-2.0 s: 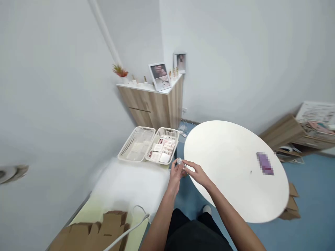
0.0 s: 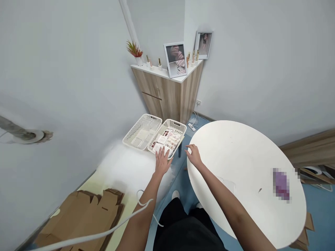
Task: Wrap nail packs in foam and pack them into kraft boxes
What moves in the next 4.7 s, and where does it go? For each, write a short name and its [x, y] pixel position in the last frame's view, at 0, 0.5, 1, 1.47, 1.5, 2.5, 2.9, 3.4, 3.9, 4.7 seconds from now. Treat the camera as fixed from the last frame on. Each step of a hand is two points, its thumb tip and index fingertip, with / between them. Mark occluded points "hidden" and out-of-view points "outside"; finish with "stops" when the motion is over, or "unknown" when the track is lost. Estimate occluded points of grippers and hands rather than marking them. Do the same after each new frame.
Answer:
small clear plastic case: [227, 185] [227, 185] [227, 185] [227, 185] [227, 185] [226, 183] [228, 186] [226, 190] [225, 189] [235, 167]
card of pink press-on nails: hidden [173, 134] [175, 133] [192, 160] [195, 162] [215, 181] [218, 188] hidden hidden hidden
left hand: [174, 157]/[171, 150] [173, 157]/[170, 150] [173, 157]/[169, 149] [194, 165]/[194, 154] [197, 168]/[197, 157] [214, 187]/[218, 177] [218, 193]/[221, 183] [222, 200]/[227, 191] [221, 202]/[226, 192] [184, 188]/[184, 184]
right hand: [186, 149]/[185, 146] [172, 135]/[172, 133] [175, 130]/[176, 130] [197, 155]/[196, 155] [200, 158]/[199, 157] [234, 189]/[234, 187] [237, 185]/[234, 183] [230, 201]/[225, 192] [227, 202]/[224, 191] [233, 174]/[233, 165]

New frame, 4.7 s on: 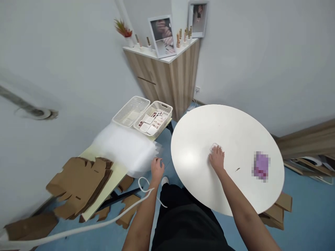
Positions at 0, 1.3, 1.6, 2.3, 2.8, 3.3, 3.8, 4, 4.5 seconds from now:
small clear plastic case: [215, 149] [215, 150] [215, 150] [215, 150] [216, 149] [221, 145] [201, 161] stops
card of pink press-on nails: hidden [215, 150] [215, 150] [215, 150] [216, 149] [221, 145] [201, 162] hidden hidden
white foam sheet: [127, 148] [121, 149] [145, 150] [196, 157] [196, 160] [199, 160] [201, 159] stops
left hand: [162, 162]/[163, 160] [131, 160]/[136, 157] [156, 167]/[161, 167] [186, 164]/[191, 165] [186, 177]/[190, 172] [185, 173]/[188, 174] [192, 173]/[195, 171] [193, 170]/[194, 171] [195, 163]/[195, 164]
right hand: [211, 154]/[213, 147] [144, 157]/[138, 149] [172, 156]/[167, 154] [202, 175]/[202, 175] [217, 155]/[219, 147] [219, 149]/[225, 142] [202, 167]/[201, 156] [200, 171]/[204, 159] [209, 167]/[209, 170]

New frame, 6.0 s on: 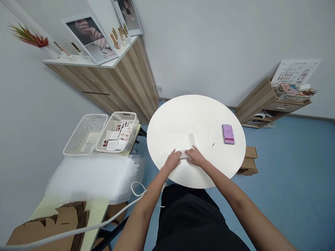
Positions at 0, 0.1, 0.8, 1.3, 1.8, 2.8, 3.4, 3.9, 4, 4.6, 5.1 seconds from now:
white foam sheet: [184, 149] [183, 148] [187, 148] [182, 148] [179, 149] [181, 145] [182, 145] [180, 143] [180, 141] [179, 142] [181, 143]
left hand: [179, 158]/[183, 154] [179, 155]/[182, 152] [180, 151]/[181, 147] [182, 159]/[186, 151] [177, 159]/[183, 153] [182, 153]/[182, 154] [181, 158]/[186, 152] [180, 145]/[181, 143] [178, 142]/[179, 140] [179, 151]/[178, 142] [160, 165]/[159, 157]
right hand: [188, 157]/[185, 155] [187, 153]/[185, 151] [193, 148]/[198, 144] [187, 149]/[189, 148] [185, 153]/[184, 146] [185, 154]/[183, 145] [190, 158]/[184, 151] [183, 145]/[182, 144] [181, 142]/[181, 141] [180, 139]/[184, 137] [164, 147]/[165, 141]

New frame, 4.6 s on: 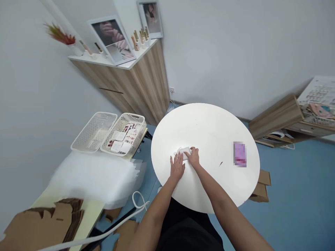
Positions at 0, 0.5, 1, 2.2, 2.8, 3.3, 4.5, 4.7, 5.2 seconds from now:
kraft cardboard box blank: [42, 227] [42, 227] [42, 227] [73, 201] [148, 168] [159, 186] stops
kraft cardboard box blank: hidden hidden hidden [37, 246] [37, 246] [37, 246] [49, 239] [30, 250] [37, 199]
left hand: [183, 163]/[184, 153] [161, 177]/[161, 167] [76, 243]/[68, 236] outside [137, 184]/[138, 176] [119, 204]/[120, 198] outside outside outside/[13, 242]
right hand: [185, 151]/[190, 148] [168, 159]/[169, 151] [96, 212]/[91, 204] [44, 225]/[47, 228] [173, 175]/[173, 178] [147, 184]/[146, 184] [67, 243]/[58, 245] [45, 240]/[44, 241] [53, 203]/[45, 200]

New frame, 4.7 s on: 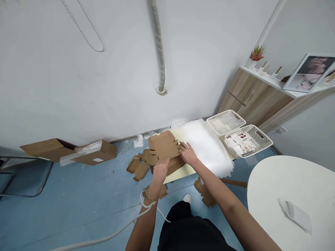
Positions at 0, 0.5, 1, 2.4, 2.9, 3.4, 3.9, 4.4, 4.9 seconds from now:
kraft cardboard box blank: [165, 148] [206, 135] outside [309, 240] [310, 245] outside [316, 249] stops
left hand: [166, 163]/[171, 159] [206, 159]/[215, 152] [330, 231]/outside outside outside outside outside outside outside
right hand: [181, 154]/[179, 153] [232, 150]/[227, 144] outside outside outside outside outside outside outside

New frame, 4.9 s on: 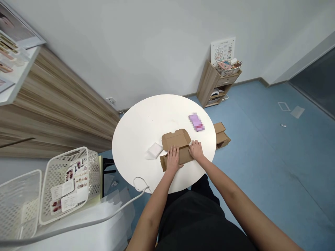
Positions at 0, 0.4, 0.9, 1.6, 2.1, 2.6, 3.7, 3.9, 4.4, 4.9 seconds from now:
right hand: [190, 148]/[190, 149] [194, 148]/[196, 152] [196, 155]/[198, 160] [196, 155]/[195, 151] [194, 153]/[193, 147] [195, 153]/[191, 146] [194, 150]/[194, 152] [191, 153]/[190, 155] [189, 154]/[193, 154] [192, 152]/[194, 151]

